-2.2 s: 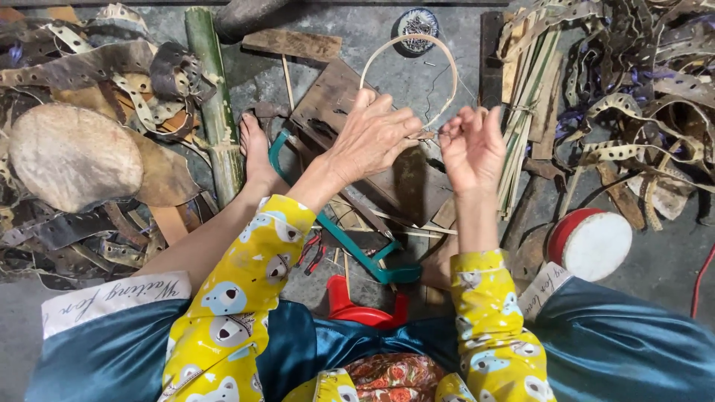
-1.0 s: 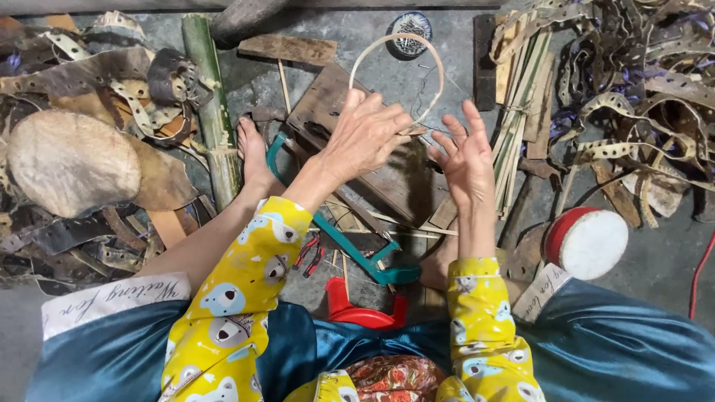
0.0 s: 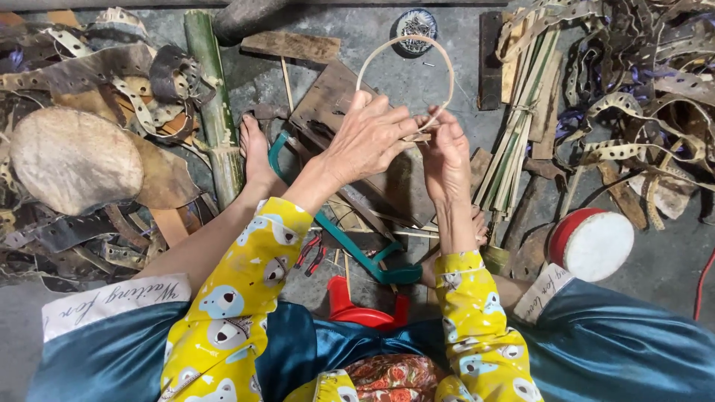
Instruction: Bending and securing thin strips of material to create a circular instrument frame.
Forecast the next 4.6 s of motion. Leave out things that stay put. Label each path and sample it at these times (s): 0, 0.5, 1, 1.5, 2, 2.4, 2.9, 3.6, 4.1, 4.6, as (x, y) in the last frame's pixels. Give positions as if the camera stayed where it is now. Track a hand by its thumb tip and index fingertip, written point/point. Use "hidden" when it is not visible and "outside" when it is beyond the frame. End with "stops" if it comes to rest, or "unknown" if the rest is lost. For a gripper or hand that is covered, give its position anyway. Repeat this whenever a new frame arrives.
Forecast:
thin bamboo hoop with pink tie: (406, 83) (406, 81) (404, 82) (401, 82) (397, 77) (394, 74) (396, 77) (397, 70) (392, 72) (390, 68)
small brown wooden block: (407, 173) (406, 172) (406, 179) hidden hidden hidden (397, 163) (390, 158) (388, 158) (384, 160)
thin dark wire: (430, 123) (427, 110) (432, 147) (428, 141) (424, 134) (420, 127) (433, 115) (439, 105) stops
left hand: (416, 142)/(399, 141) (420, 138)/(413, 131) (423, 137)/(409, 135) (402, 137)/(398, 139) (396, 131)/(398, 131) (397, 120)/(397, 131) (410, 125)/(398, 126) (386, 135)/(391, 99) (375, 123)/(383, 106) (381, 128)/(387, 107)
right hand: (442, 126)/(433, 107) (446, 117)/(440, 107) (473, 131)/(475, 136) (411, 95)/(420, 97) (410, 93)/(405, 92) (419, 85)/(412, 92) (449, 135)/(441, 139) (436, 133)/(434, 129) (436, 132)/(431, 127) (432, 129)/(428, 124)

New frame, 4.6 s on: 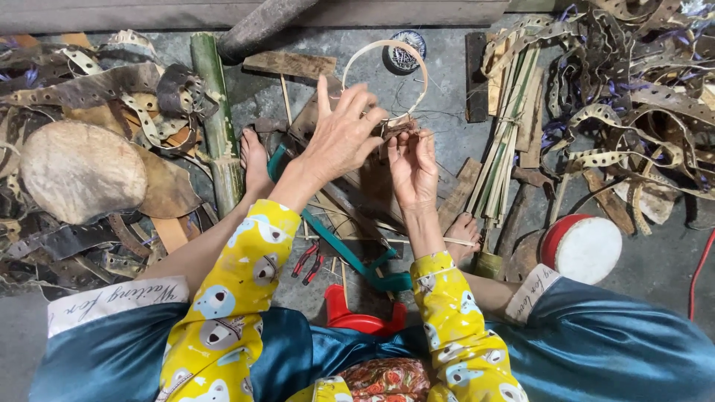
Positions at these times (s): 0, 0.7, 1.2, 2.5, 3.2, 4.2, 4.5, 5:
thin bamboo hoop with pink tie: (385, 82) (381, 80) (381, 79) (391, 83) (392, 87) (394, 92) (400, 93) (404, 95)
thin dark wire: (428, 113) (428, 113) (431, 112) (435, 121) (421, 132) (432, 144) stops
left hand: (378, 137)/(383, 117) (396, 123)/(398, 99) (414, 129)/(404, 117) (416, 132)/(410, 122) (414, 135)/(408, 127) (412, 140)/(401, 134) (417, 145)/(406, 138) (408, 143)/(407, 140)
right hand: (426, 138)/(422, 133) (421, 137)/(421, 132) (422, 135)/(418, 131) (426, 136)/(421, 137) (430, 119)/(420, 99) (430, 121)/(427, 110) (538, 136)/(550, 119) (595, 87)/(609, 73)

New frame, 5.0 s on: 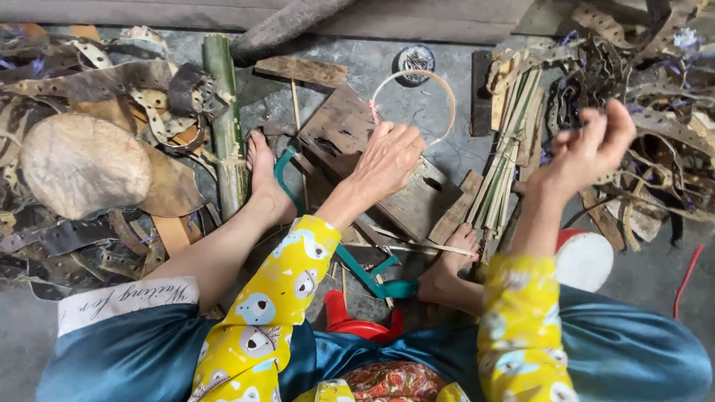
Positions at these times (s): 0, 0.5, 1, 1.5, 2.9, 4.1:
thin dark wire: (438, 162) (443, 162) (449, 155) (450, 147) (442, 145) (416, 119)
left hand: (416, 156)/(415, 153) (427, 163)/(418, 154) (431, 163)/(422, 154) (427, 166)/(420, 155) (417, 145)/(410, 138) (273, 111)/(279, 103)
right hand: (595, 112)/(610, 100) (547, 164)/(547, 164) (528, 182)/(540, 178) (524, 180)/(538, 187) (560, 140)/(580, 127) (417, 140)/(421, 130)

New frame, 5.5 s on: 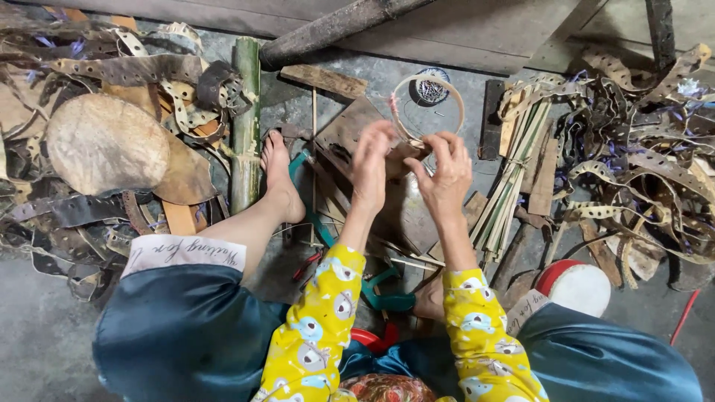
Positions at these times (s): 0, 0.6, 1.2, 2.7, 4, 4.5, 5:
thin bamboo hoop with pink tie: (428, 109) (428, 113) (429, 112) (421, 113) (415, 123) stops
small brown wooden block: (401, 164) (401, 169) (402, 167) (398, 169) (398, 176) stops
left hand: (387, 135)/(387, 124) (384, 148)/(385, 136) (392, 143)/(396, 132) (395, 135)/(389, 146) (384, 118)/(379, 109) (387, 131)/(389, 117) (413, 164)/(391, 117)
right hand: (399, 158)/(421, 139) (426, 152)/(425, 148) (426, 154)/(425, 148) (419, 157)/(413, 145) (414, 163)/(412, 153) stops

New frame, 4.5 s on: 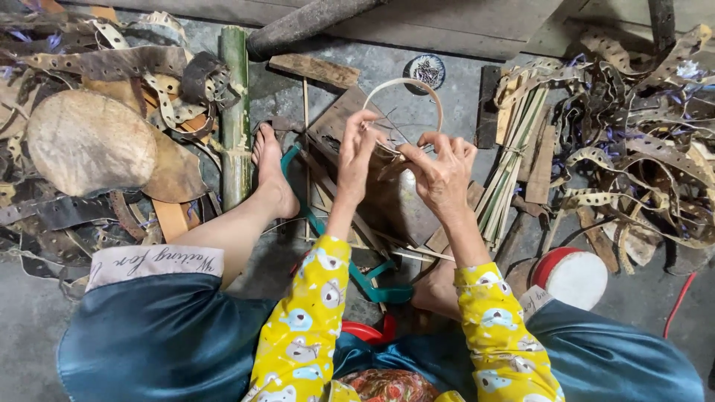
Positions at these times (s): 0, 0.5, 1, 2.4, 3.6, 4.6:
thin bamboo hoop with pink tie: (402, 116) (401, 119) (403, 116) (398, 114) (400, 118) (408, 143)
small brown wooden block: (387, 176) (386, 176) (386, 173) (383, 168) (379, 180) (365, 188)
thin dark wire: (393, 127) (395, 128) (399, 125) (396, 122) (402, 130) (410, 184)
left hand: (375, 127)/(377, 113) (403, 160)/(379, 112) (405, 155)/(380, 109) (397, 156)/(380, 127) (386, 154)/(388, 138) (390, 182)/(388, 142)
right hand: (401, 158)/(401, 149) (403, 156)/(404, 150) (405, 151)/(402, 143) (400, 153)/(396, 136) (394, 160)/(396, 150) (396, 183)/(400, 169)

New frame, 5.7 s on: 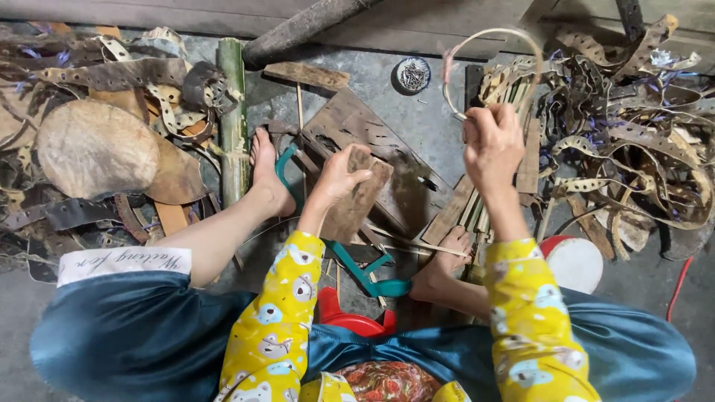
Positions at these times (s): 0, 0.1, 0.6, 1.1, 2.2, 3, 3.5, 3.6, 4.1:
thin bamboo hoop with pink tie: (493, 76) (484, 96) (450, 136) (415, 111) (411, 178) (397, 184) (383, 185) (385, 189) (390, 192)
small brown wooden block: (355, 199) (356, 196) (356, 181) (356, 183) (356, 183) (356, 183) hidden hidden hidden
thin dark wire: hidden hidden hidden hidden (461, 198) (472, 184) (519, 180) (522, 208) hidden
left hand: (374, 176)/(371, 152) (376, 179)/(376, 158) (396, 184)/(394, 175) (403, 130)/(405, 121) (443, 207)/(447, 171) (380, 168)/(388, 152) (364, 151)/(369, 139) (368, 153)/(375, 143) (371, 160)/(376, 153)
right hand: (466, 120)/(468, 117) (472, 128)/(473, 126) (447, 164)/(447, 162) (428, 138)/(426, 139) (485, 206)/(477, 192) (521, 179)/(508, 166) (540, 163)/(531, 162) (525, 168)/(512, 154) (562, 133)/(563, 137)

